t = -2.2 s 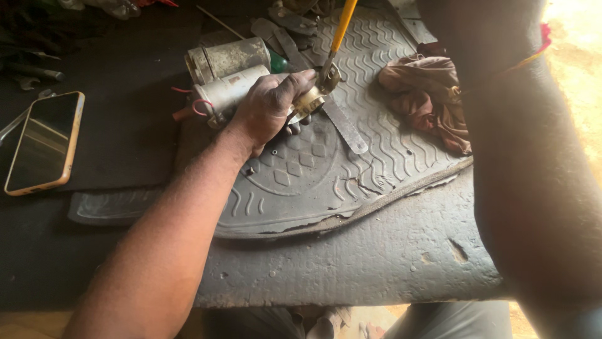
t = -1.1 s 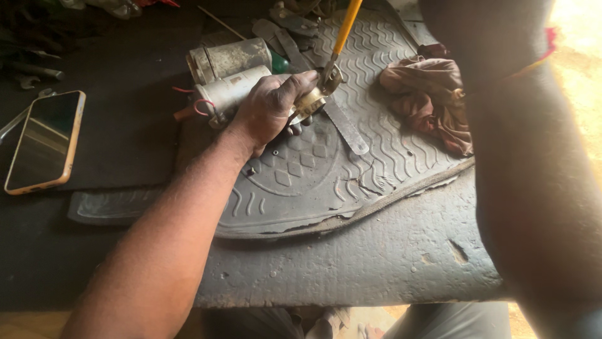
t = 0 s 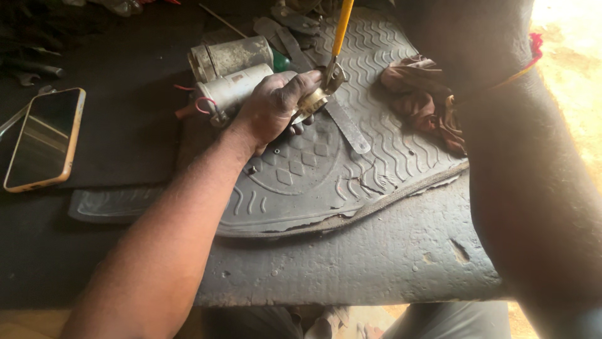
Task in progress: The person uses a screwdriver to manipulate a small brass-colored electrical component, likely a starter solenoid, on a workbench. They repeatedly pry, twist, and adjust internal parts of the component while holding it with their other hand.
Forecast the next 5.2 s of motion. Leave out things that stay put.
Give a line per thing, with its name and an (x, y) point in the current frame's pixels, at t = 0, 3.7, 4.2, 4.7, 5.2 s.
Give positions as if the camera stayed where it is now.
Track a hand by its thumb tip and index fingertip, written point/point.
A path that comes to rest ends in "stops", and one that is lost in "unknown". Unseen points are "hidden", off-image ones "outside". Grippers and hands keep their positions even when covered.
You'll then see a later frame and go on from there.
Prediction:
yellow screwdriver with green handle: (344, 21) hidden (343, 53) (340, 39) (344, 36)
left hand: (312, 74)/(318, 96) (309, 78)/(318, 98) (312, 84)/(309, 108) (310, 76)/(321, 98) (318, 82)/(314, 106)

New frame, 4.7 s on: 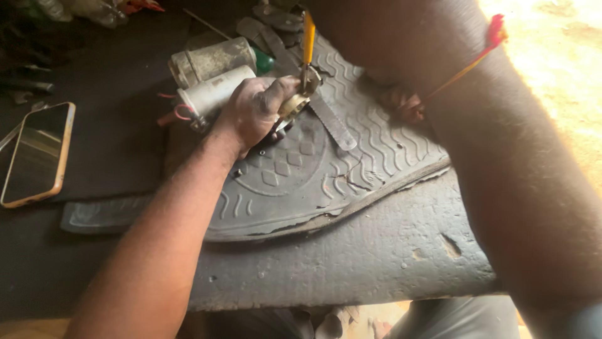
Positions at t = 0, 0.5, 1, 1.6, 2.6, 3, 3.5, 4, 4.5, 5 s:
yellow screwdriver with green handle: (309, 36) (312, 33) (320, 72) (354, 104) (331, 139) stops
brass-colored ring clamp bracket: (297, 99) (302, 100) (299, 114) (285, 76) (298, 86) (295, 72) (315, 80) (306, 82) (306, 81) (311, 77)
left hand: (290, 76)/(306, 96) (299, 80)/(299, 104) (301, 92)/(293, 117) (308, 91)/(292, 62) (291, 83)/(292, 71) (277, 71)/(285, 64) (289, 79)/(295, 73) (289, 77)/(296, 74) stops
right hand: (342, 16)/(339, 8) (359, 16)/(372, 58) (354, 36)/(340, 21) (376, 45)/(377, 35) (326, 80)/(335, 35) (318, 87)/(319, 64) (328, 72)/(328, 62) (320, 69)/(327, 62) (324, 68)/(330, 60) (324, 65)/(330, 57)

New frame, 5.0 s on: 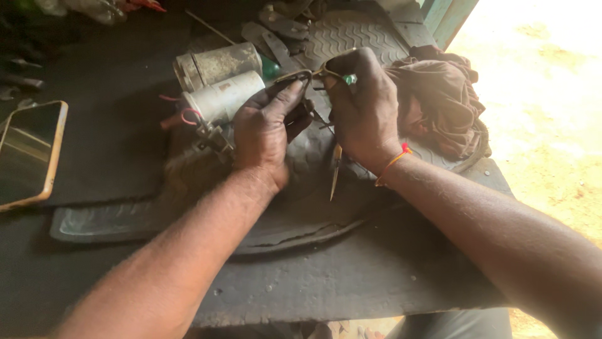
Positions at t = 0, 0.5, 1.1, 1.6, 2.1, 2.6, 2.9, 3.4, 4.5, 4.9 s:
left hand: (297, 86)/(298, 83) (294, 86)/(296, 85) (295, 85)/(299, 86) (297, 85)/(301, 89) (296, 90)/(300, 85) (294, 88)/(300, 85) (298, 88)/(303, 85) (296, 84)/(291, 73) (304, 88)/(291, 64) (302, 83)/(305, 76)
right hand: (329, 76)/(335, 68) (329, 79)/(335, 72) (328, 78)/(334, 73) (328, 77)/(334, 69) (330, 77)/(336, 68) (329, 77)/(334, 67) (327, 74)/(334, 65) (328, 82)/(320, 73) (339, 78)/(329, 75) (333, 85)/(323, 77)

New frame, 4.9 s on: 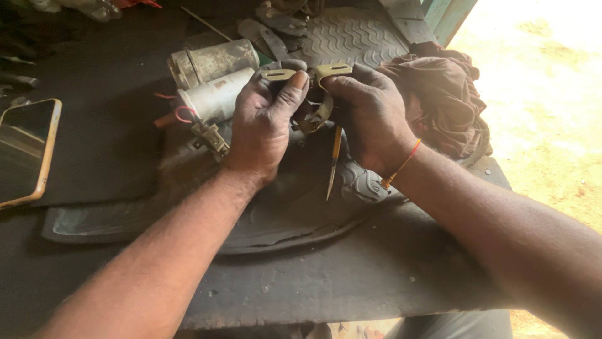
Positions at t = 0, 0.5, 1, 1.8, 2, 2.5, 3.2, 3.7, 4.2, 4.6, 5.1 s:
brass-colored ring clamp bracket: (312, 89) (280, 95) (286, 99) (301, 115) (300, 88) (298, 70) (304, 80) (305, 73) (292, 59) (290, 69) (292, 69)
reddish-brown rag: (440, 100) (440, 100) (440, 100) (440, 100) (440, 100) (440, 100) (440, 100) (440, 100) (440, 100) (436, 113) (384, 79)
left hand: (300, 77)/(303, 69) (253, 50)/(261, 68) (312, 90)/(303, 96) (293, 83)/(284, 62) (312, 90)/(297, 48) (262, 60)/(281, 80) (270, 61)/(284, 79) (270, 58)/(290, 76) (290, 70)/(284, 41) (300, 83)/(287, 47) (286, 74)/(294, 46)
right hand: (332, 79)/(321, 71) (314, 137)/(319, 119) (310, 140)/(319, 120) (327, 109)/(336, 96) (334, 99)/(339, 90) (300, 152)/(332, 23) (310, 148)/(347, 8) (308, 135)/(346, 23) (376, 53)/(389, 11) (392, 73)/(406, 72) (339, 66)/(353, 46)

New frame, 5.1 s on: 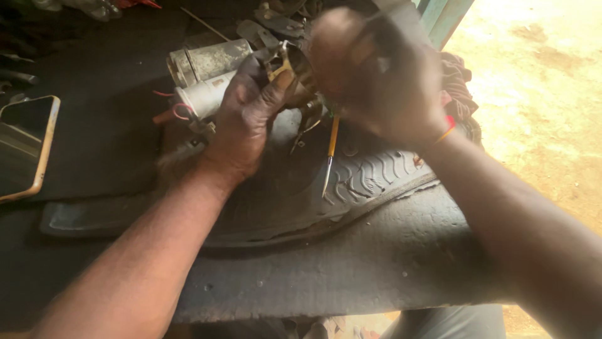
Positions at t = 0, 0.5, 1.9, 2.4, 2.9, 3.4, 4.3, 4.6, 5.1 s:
brass-colored ring clamp bracket: (292, 72) (305, 91) (293, 80) (321, 95) (305, 74) (316, 97) (275, 60) (279, 68) (279, 73)
reddish-brown rag: (376, 79) (416, 92) (389, 99) (435, 89) (408, 90) (436, 92) (416, 98) (404, 102) (399, 112)
left hand: (286, 76)/(294, 50) (296, 83)/(310, 68) (267, 72)/(300, 65) (331, 109)/(309, 57) (304, 87)/(307, 51) (317, 104)/(312, 70) (284, 73)/(281, 50) (280, 86)/(283, 61) (280, 63)/(271, 53)
right hand: (337, 69)/(350, 51) (309, 107)/(328, 66) (386, 36)/(391, 44) (348, 54)/(335, 41) (320, 83)/(325, 26) (317, 125)/(297, 54) (313, 129)/(313, 69) (296, 127)/(266, 82) (334, 81)/(335, 68)

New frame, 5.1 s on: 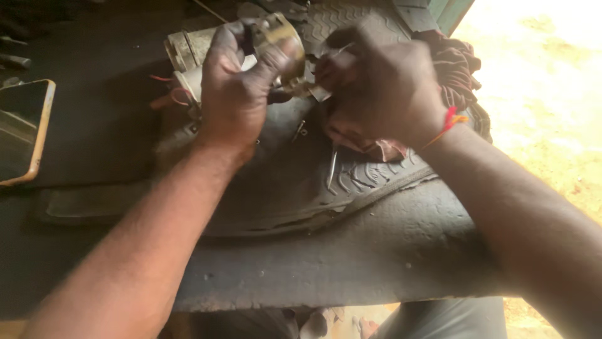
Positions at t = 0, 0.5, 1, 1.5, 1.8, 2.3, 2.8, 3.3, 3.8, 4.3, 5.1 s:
brass-colored ring clamp bracket: (282, 53) (275, 54) (290, 72) (292, 74) (283, 43) (308, 47) (326, 46) (335, 72) (333, 82) (336, 107) (321, 104)
reddish-brown rag: (414, 94) (401, 87) (385, 103) (373, 95) (375, 105) (417, 80) (423, 81) (426, 86) (435, 85) (452, 84) (447, 77)
left hand: (284, 42)/(274, 32) (303, 53)/(280, 37) (285, 37)/(286, 49) (279, 34)/(286, 51) (244, 24)/(264, 23) (271, 56)/(278, 10) (293, 82)/(282, 12) (326, 80)/(298, 23) (346, 102)/(314, 34) (354, 142)/(328, 20) (328, 99)/(306, 11)
right hand: (340, 64)/(342, 50) (335, 75)/(336, 48) (341, 121)/(314, 93) (361, 58)/(355, 57) (414, 11)/(399, 18) (305, 101)/(293, 80) (316, 80)/(339, 28) (310, 90)/(316, 45) (325, 108)/(320, 62) (360, 51)/(355, 53) (326, 81)/(315, 45)

